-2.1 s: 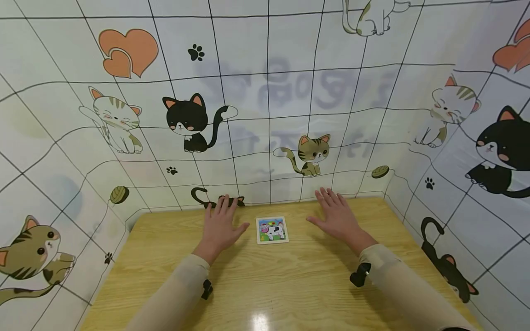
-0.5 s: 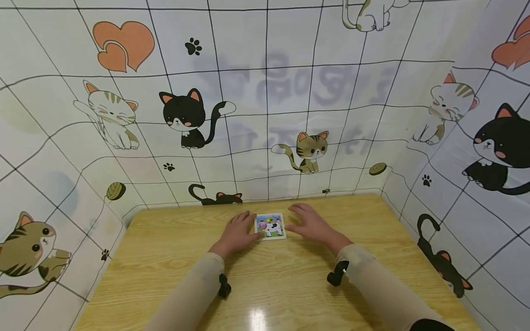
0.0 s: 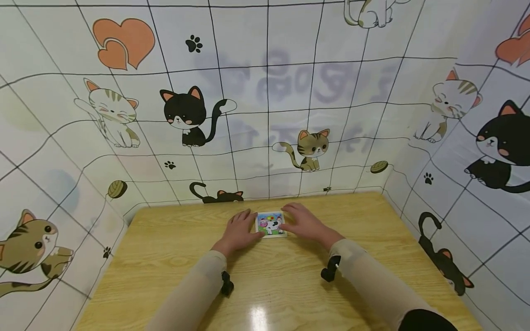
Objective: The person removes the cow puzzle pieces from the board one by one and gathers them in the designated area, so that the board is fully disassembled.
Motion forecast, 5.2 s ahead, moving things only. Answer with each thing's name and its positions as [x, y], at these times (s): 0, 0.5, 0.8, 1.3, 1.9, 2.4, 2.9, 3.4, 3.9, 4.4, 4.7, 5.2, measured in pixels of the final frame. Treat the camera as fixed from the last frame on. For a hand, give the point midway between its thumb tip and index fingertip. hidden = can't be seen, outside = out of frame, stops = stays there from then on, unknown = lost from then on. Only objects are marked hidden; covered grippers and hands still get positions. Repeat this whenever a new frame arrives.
blue and pink corner puzzle piece: [263, 218] [263, 218] [263, 218] [263, 216] [262, 217] [262, 217] [261, 217] [261, 216] [262, 211] [271, 209] [280, 207] [290, 207]
right hand: [283, 218] [272, 217] [266, 217] [263, 219] [262, 219] [263, 218] [262, 217] [263, 217] [264, 213] [275, 210] [283, 209] [294, 207]

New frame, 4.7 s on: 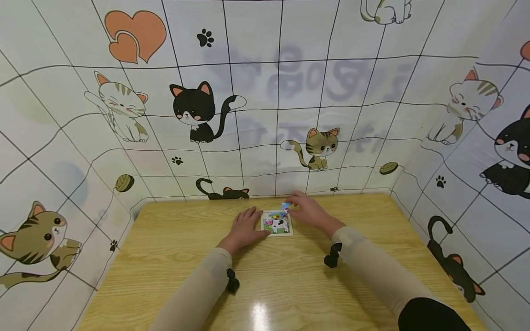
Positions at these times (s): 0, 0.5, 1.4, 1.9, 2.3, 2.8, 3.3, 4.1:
blue and pink corner puzzle piece: [287, 206] [297, 206] [310, 208] [310, 211] [307, 213] [307, 213] [307, 213] hidden
right hand: [290, 208] [301, 206] [315, 208] [314, 211] [312, 212] [312, 212] [309, 207] [286, 213]

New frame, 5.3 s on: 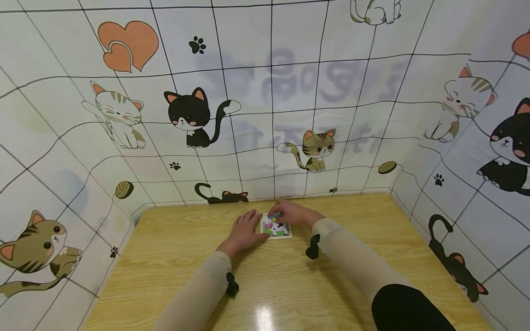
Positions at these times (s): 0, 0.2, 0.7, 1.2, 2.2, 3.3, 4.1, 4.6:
blue and yellow edge puzzle piece: [275, 216] [275, 216] [275, 216] [274, 216] [274, 216] [284, 215] [307, 209] [316, 211]
right hand: [275, 220] [275, 220] [275, 220] [275, 219] [275, 218] [288, 216] [311, 211] [320, 212]

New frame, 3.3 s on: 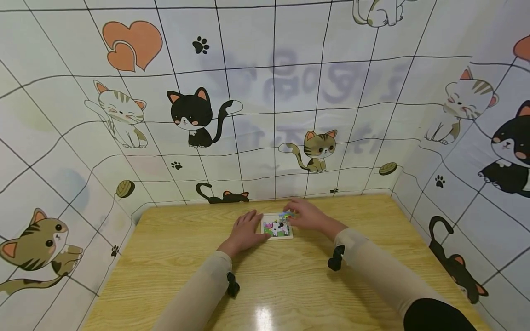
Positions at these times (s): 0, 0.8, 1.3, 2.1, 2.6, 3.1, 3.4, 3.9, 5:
blue and yellow edge puzzle piece: [285, 215] [308, 210] [317, 211] stops
right hand: [289, 216] [312, 211] [321, 213] [323, 215] [324, 215] [324, 215] [324, 214] [320, 212] [286, 218]

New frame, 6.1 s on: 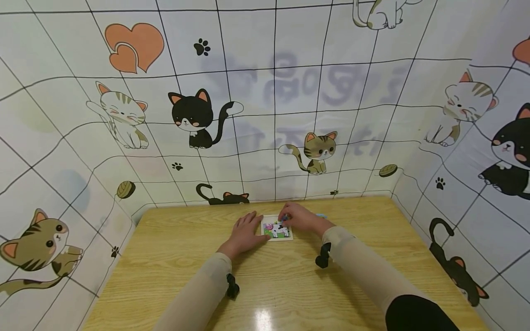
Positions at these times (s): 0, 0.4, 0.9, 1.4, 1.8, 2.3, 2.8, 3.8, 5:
blue corner puzzle piece: [285, 218] [285, 218] [284, 217] [283, 218] [285, 218] [293, 215] [308, 216] [332, 213] [333, 216]
right hand: [283, 223] [283, 223] [284, 219] [284, 220] [285, 219] [294, 217] [312, 215] [335, 213] [336, 216]

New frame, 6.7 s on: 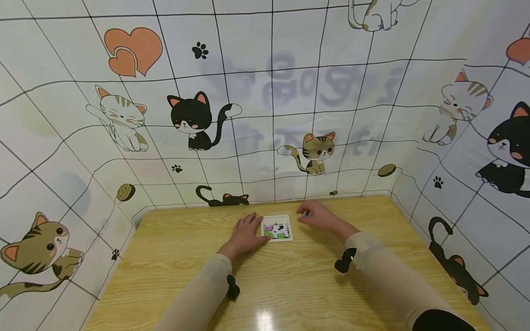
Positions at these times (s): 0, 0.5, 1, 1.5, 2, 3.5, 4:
pink cow-nose puzzle piece: [268, 228] [268, 228] [268, 228] [269, 227] [269, 227] [270, 226] [279, 224]
right hand: [301, 216] [279, 223] [270, 227] [270, 229] [270, 229] [271, 227] [280, 225]

